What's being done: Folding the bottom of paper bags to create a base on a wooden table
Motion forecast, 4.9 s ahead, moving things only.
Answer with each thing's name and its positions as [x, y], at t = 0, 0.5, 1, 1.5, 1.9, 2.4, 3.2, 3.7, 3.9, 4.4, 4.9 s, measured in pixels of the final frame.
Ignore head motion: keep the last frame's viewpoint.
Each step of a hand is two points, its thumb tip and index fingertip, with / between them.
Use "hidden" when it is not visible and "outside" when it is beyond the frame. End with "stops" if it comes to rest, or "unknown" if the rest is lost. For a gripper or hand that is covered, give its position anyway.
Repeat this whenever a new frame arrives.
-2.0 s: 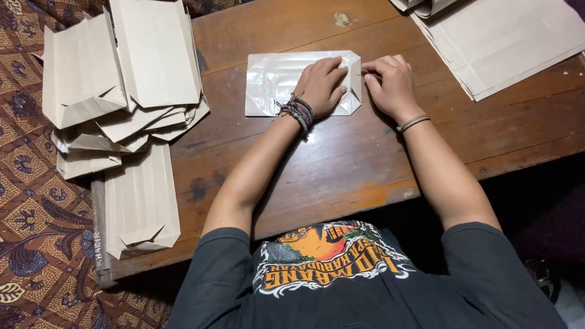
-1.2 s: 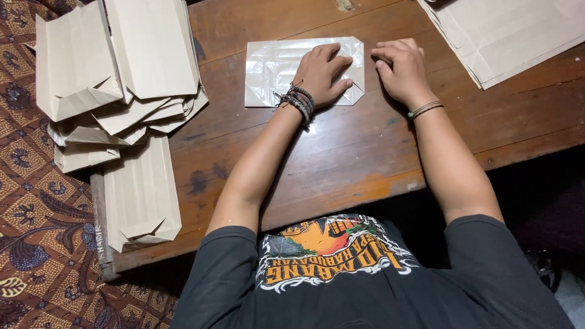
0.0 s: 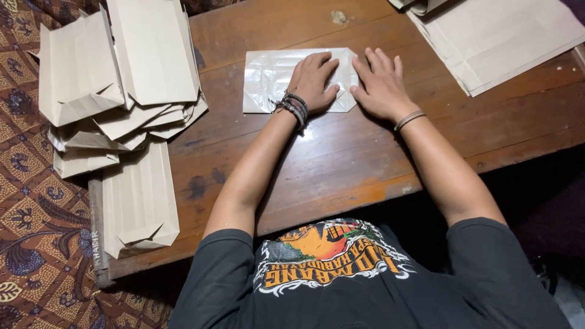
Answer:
left hand: [338, 87]/[338, 61] [338, 86]/[340, 61] [342, 90]/[344, 64] [341, 93]/[343, 65] [341, 94]/[342, 68] [342, 95]/[336, 85] [338, 103]/[334, 97] [341, 102]/[337, 97] stops
right hand: [351, 87]/[354, 59] [352, 85]/[355, 57] [350, 86]/[355, 60] [350, 88]/[355, 62] [348, 87]/[354, 62] [349, 87]/[355, 62] [349, 87]/[355, 62] [350, 88]/[356, 62] [349, 89]/[354, 60] [347, 90]/[349, 63] [346, 108]/[346, 75]

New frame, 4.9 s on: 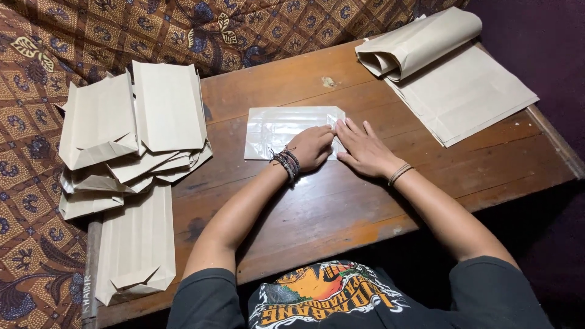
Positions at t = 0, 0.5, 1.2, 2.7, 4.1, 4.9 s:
left hand: [332, 149]/[327, 145] [334, 160]/[327, 146] [337, 148]/[335, 142] [335, 150]/[328, 145] [286, 158]/[270, 157] [281, 165]/[263, 167]
right hand: [335, 155]/[334, 127] [337, 160]/[335, 141] [339, 151]/[341, 135] [345, 145]/[349, 143] stops

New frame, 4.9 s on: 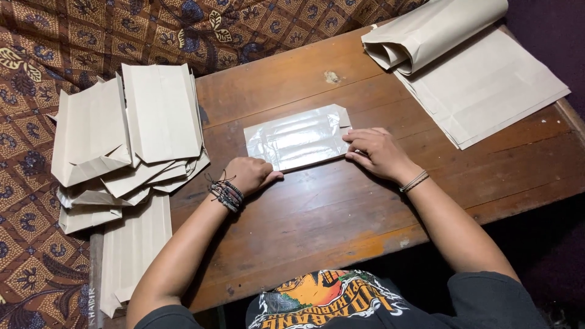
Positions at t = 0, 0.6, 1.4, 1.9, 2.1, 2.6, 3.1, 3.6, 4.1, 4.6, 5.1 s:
glossy tan paper bag: [298, 139] [298, 140] [299, 156] [331, 153] [331, 156] [327, 155] [325, 154] [321, 147] [318, 138] stops
left hand: [282, 176]/[264, 177] [319, 148]/[312, 137] [339, 141]/[343, 123] [343, 129]/[324, 103] [341, 130]/[331, 102] [337, 135]/[335, 107] [324, 128]/[333, 103] [336, 122]/[337, 104] [335, 115]/[336, 96] stops
right hand: [347, 156]/[353, 154] [348, 158]/[354, 156] [357, 142]/[358, 137] [351, 134]/[364, 114] [346, 135]/[361, 113] [332, 131]/[344, 108] [331, 138]/[341, 112] [330, 149]/[338, 120] [330, 169]/[338, 137] [362, 187]/[351, 172] [333, 110]/[336, 89]

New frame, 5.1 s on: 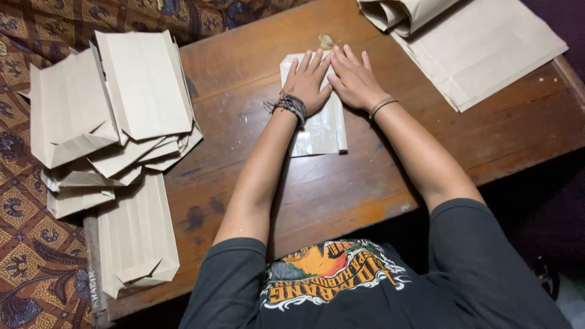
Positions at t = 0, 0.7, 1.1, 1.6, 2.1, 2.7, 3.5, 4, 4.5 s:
right hand: [328, 74]/[330, 50] [325, 75]/[335, 53] [329, 71]/[332, 50] [326, 69]/[336, 49] [328, 104]/[334, 78] [339, 174]/[339, 138] [322, 84]/[330, 64] [319, 73]/[331, 54] [326, 113]/[336, 88]

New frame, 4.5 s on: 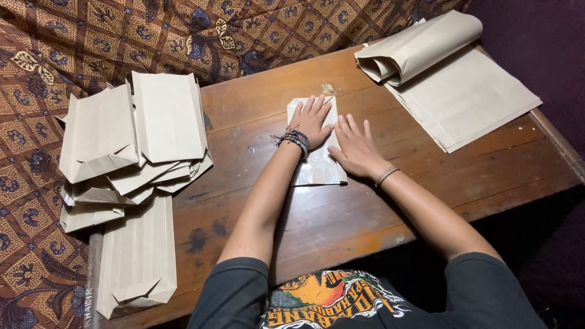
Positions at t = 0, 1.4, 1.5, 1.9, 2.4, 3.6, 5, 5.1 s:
glossy tan paper bag: [316, 141] [316, 137] [315, 137] [316, 139] [316, 139] [313, 153] [332, 127] [330, 121]
left hand: [333, 126]/[330, 104] [334, 123]/[330, 100] [334, 123]/[329, 101] [330, 123]/[333, 99] [333, 126]/[330, 103] [332, 139]/[327, 117] [348, 174]/[348, 126] [329, 171]/[340, 126]
right hand: [327, 146]/[336, 125] [347, 167]/[347, 145] [336, 150]/[339, 128] [325, 111]/[333, 93] [329, 144]/[335, 120] [338, 137]/[336, 125] [367, 100]/[372, 97] [367, 98]/[371, 97]

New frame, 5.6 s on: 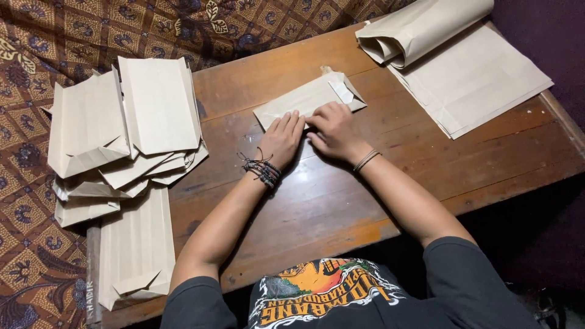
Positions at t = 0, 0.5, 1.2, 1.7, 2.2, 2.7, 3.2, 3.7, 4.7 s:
glossy tan paper bag: [310, 106] [315, 107] [327, 103] [328, 104] [322, 106] [321, 108] [316, 113] [309, 115] [289, 118]
right hand: [309, 134]/[307, 121] [311, 124]/[308, 125] [312, 123]/[310, 124] [308, 125]/[307, 125] [312, 122]/[308, 122] [313, 123]/[309, 122] [309, 128]/[306, 128] stops

